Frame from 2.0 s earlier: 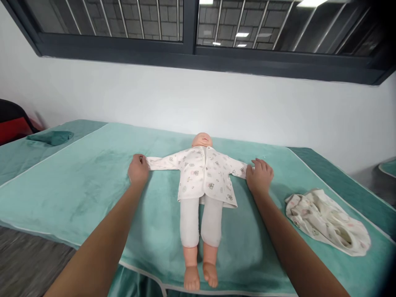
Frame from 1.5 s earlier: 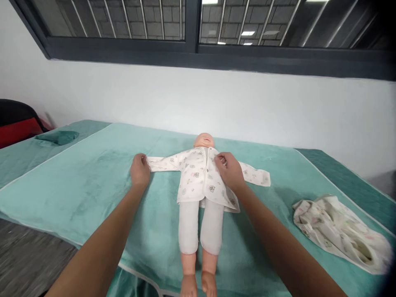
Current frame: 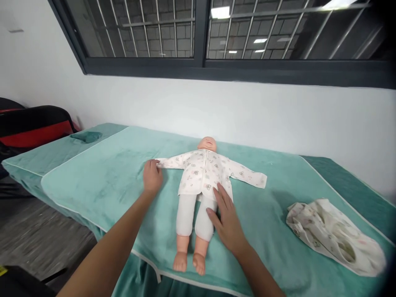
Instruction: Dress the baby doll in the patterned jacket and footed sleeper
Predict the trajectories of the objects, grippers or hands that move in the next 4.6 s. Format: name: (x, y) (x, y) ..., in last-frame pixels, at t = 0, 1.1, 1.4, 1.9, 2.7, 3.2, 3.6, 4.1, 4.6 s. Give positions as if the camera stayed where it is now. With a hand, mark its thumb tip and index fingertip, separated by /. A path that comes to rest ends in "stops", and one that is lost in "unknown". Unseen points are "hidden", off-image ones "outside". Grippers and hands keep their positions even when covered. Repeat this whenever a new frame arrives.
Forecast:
left hand: (157, 169)/(160, 163) (184, 189)/(189, 173) (172, 191)/(176, 181) (188, 210)/(178, 195) (195, 192)/(194, 185) (201, 172)/(204, 173) (203, 149)/(204, 152) (209, 148)/(209, 148) (206, 155)/(207, 157)
right hand: (211, 209)/(214, 188) (230, 197)/(226, 184) (231, 204)/(226, 191) (224, 228)/(229, 217) (221, 212)/(222, 199) (220, 187)/(218, 190) (210, 153)/(212, 158) (219, 149)/(224, 154) (225, 149)/(229, 154)

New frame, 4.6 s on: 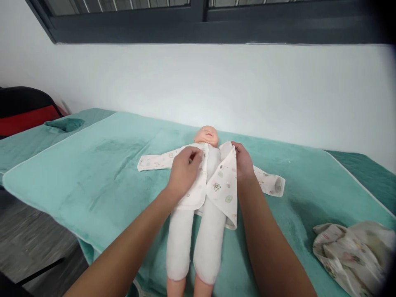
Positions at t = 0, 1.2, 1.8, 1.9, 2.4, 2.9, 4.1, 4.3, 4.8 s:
baby doll: (200, 200) (200, 200) (200, 200) (200, 200) (200, 200) (201, 192) (203, 188) stops
white patterned baby jacket: (207, 177) (205, 179) (200, 181) (199, 182) (200, 182) (205, 171) (209, 168) stops
white patterned sleeper pants: (358, 257) (358, 257) (358, 257) (358, 257) (358, 257) (358, 257) (358, 257) (358, 257) (368, 248)
left hand: (201, 154)/(204, 157) (201, 178)/(198, 180) (176, 181)/(177, 180) (173, 181)/(175, 179) (179, 177)/(183, 171) (188, 166)/(185, 158) (146, 162)/(141, 159) (154, 171)/(147, 164) (167, 242)/(170, 213)
right hand: (229, 144)/(234, 152) (213, 146)/(209, 145) (204, 155)/(201, 146) (206, 157)/(205, 144) (232, 182)/(232, 190) unknown

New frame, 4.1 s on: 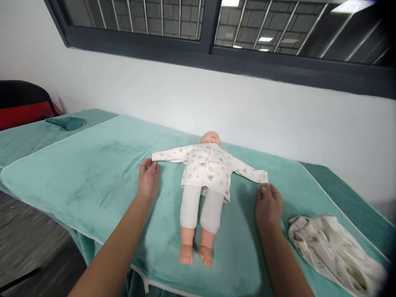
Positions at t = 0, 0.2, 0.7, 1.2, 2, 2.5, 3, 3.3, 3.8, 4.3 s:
white patterned sleeper pants: (333, 251) (333, 251) (338, 246) (310, 265) outside outside hidden hidden outside outside
left hand: (156, 162)/(151, 159) (162, 171)/(155, 164) (178, 226)/(179, 205) (208, 256)/(213, 235) (215, 245)/(218, 224) (189, 242)/(193, 220) unknown
right hand: (262, 187)/(266, 180) (262, 220)/(267, 208) (310, 247)/(301, 234) (294, 242)/(284, 237) (288, 272)/(286, 268) (275, 247)/(253, 220) unknown

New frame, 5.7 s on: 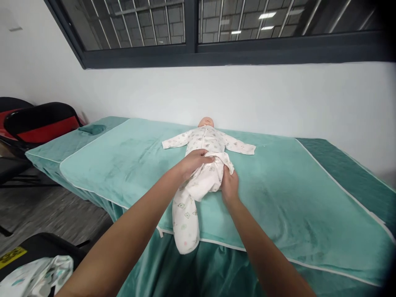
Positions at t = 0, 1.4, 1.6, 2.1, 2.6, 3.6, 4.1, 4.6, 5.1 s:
white patterned sleeper pants: (199, 186) (203, 177) (204, 176) (201, 175) (200, 174) (199, 174) (205, 184) (208, 195) (203, 199)
left hand: (218, 160)/(213, 159) (200, 151)/(198, 151) (204, 154)/(203, 155) (197, 139)/(198, 145) (196, 149)/(194, 152) (195, 149)/(196, 153) (199, 163)/(201, 170) (194, 181)/(194, 184) (186, 188)/(186, 190)
right hand: (225, 165)/(221, 162) (196, 151)/(200, 154) (204, 147)/(206, 149) (199, 161)/(199, 162) (198, 148)/(194, 149) (198, 161)/(195, 161) (197, 167)/(198, 166) (199, 173)/(200, 175) (200, 175)/(203, 176)

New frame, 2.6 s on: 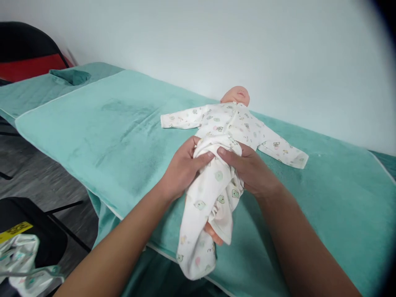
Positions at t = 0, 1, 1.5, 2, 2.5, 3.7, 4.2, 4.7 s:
white patterned sleeper pants: (210, 196) (210, 196) (217, 215) (217, 231) (206, 230) (202, 191) (204, 195) (205, 199)
left hand: (216, 151)/(208, 153) (215, 153)/(214, 157) (219, 193)/(217, 200) (200, 231)/(198, 213) (180, 221)/(181, 215) (187, 131)/(179, 153) (188, 147)/(180, 160) (213, 157)/(218, 132)
right hand: (220, 151)/(211, 146) (217, 182)/(207, 174) (211, 188)/(211, 184) (210, 194)/(211, 199) (210, 195)/(215, 200) (211, 174)/(215, 177) (209, 169)/(220, 169) (224, 155)/(229, 151)

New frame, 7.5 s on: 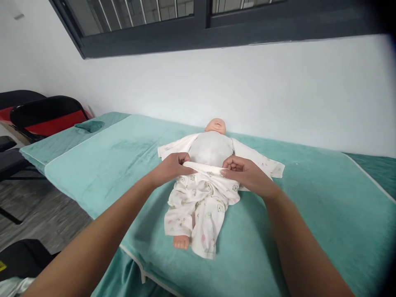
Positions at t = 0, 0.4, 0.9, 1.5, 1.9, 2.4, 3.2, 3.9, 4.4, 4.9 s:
baby doll: (207, 165) (207, 165) (207, 164) (204, 162) (208, 158) (210, 156) (209, 155) (207, 155) (207, 155) (207, 161)
white patterned sleeper pants: (200, 205) (200, 205) (201, 196) (203, 195) (209, 194) (209, 194) (209, 194) (206, 193) (207, 194) (206, 197)
left hand: (196, 173)/(185, 169) (189, 169)/(183, 172) (194, 142)/(191, 147) (187, 163)/(190, 160) (188, 162)/(195, 154) (197, 154)/(200, 151) (197, 155)/(201, 155) (196, 154)/(201, 152) (195, 159)/(197, 150) (190, 148)/(190, 153)
right hand: (223, 170)/(226, 172) (230, 177)/(235, 179) (229, 152)/(231, 156) (224, 165)/(225, 165) (224, 166)/(223, 158) (220, 156)/(218, 155) (218, 162)/(217, 159) (210, 165)/(213, 166) (212, 164)/(213, 163) (222, 162)/(227, 158)

